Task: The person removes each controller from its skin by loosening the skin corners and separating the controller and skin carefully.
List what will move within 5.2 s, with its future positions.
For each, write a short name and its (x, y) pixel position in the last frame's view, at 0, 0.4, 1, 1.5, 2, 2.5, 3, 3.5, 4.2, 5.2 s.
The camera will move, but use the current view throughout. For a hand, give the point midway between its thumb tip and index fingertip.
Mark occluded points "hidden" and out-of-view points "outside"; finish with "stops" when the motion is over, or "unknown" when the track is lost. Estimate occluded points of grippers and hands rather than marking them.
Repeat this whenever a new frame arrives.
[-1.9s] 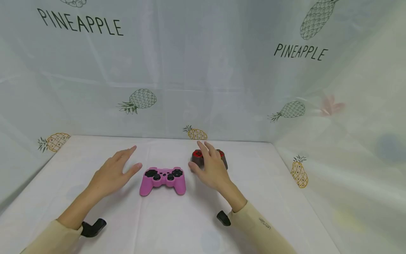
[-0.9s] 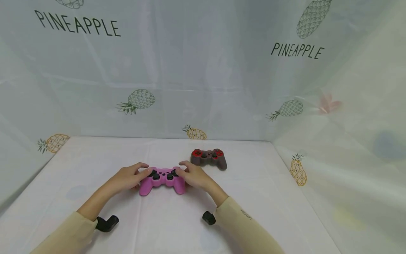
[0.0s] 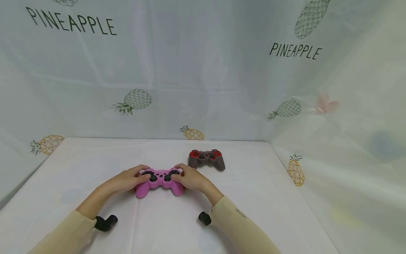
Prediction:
black game controller: (160, 178) (161, 179) (161, 180) (164, 176) (169, 177) (172, 177) (172, 178) (172, 181) (170, 183) (171, 188)
pink silicone controller skin: (160, 181) (161, 182) (160, 182) (164, 178) (169, 178) (171, 180) (172, 183) (172, 185) (170, 186) (170, 190)
left hand: (150, 176) (150, 177) (149, 178) (152, 172) (157, 173) (162, 174) (164, 178) (164, 181) (163, 184) (164, 187)
right hand: (172, 175) (172, 175) (172, 176) (176, 172) (182, 175) (184, 178) (184, 182) (185, 183) (183, 185) (181, 185)

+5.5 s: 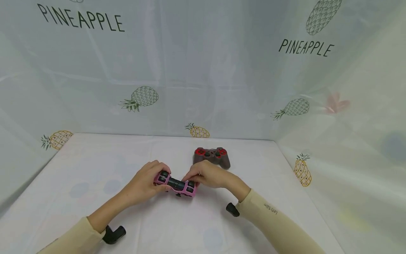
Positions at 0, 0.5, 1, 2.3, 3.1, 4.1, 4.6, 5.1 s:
left hand: (169, 185) (169, 190) (166, 192) (168, 189) (169, 188) stops
right hand: (187, 184) (185, 188) (182, 185) (196, 187) (196, 185) (192, 182) stops

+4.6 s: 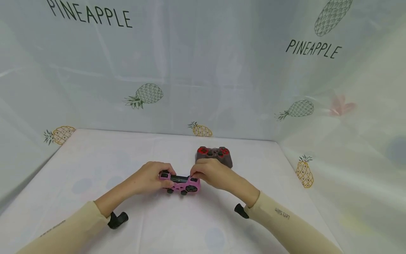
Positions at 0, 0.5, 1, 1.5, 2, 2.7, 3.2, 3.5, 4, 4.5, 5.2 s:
right hand: (193, 179) (196, 179) (202, 184) (200, 185) (199, 185) (201, 183) (205, 187) (204, 188) (205, 189) stops

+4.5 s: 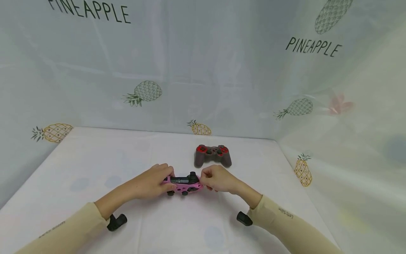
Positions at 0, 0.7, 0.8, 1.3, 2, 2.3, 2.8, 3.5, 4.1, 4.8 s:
black game controller: (180, 182) (180, 181) (180, 182) (179, 180) (180, 181) (178, 180) (178, 181) (186, 191) stops
pink silicone controller skin: (181, 187) (181, 186) (181, 187) (181, 185) (178, 186) (176, 184) (176, 186) (179, 196) stops
right hand: (206, 186) (206, 188) (205, 187) (202, 179) (184, 177) (181, 180) (183, 185) (192, 194) stops

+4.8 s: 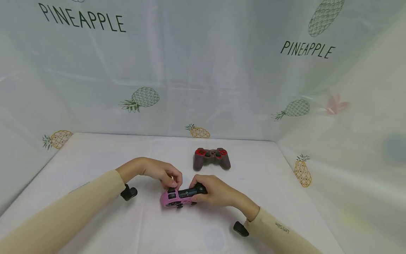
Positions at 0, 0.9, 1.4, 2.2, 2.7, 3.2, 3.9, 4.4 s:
black game controller: (185, 194) (184, 194) (184, 192) (184, 188) (183, 186) stops
pink silicone controller skin: (178, 200) (178, 199) (178, 196) (179, 192) stops
left hand: (176, 190) (174, 188) (165, 187) (164, 185) (169, 180) (175, 184) stops
right hand: (192, 198) (191, 199) (191, 195) (190, 191) (190, 189) stops

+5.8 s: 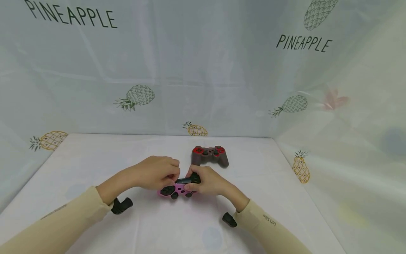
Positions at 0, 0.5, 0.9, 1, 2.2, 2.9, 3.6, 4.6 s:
left hand: (170, 185) (164, 187) (160, 188) (160, 188) (161, 184) (161, 187) (156, 191) (156, 187)

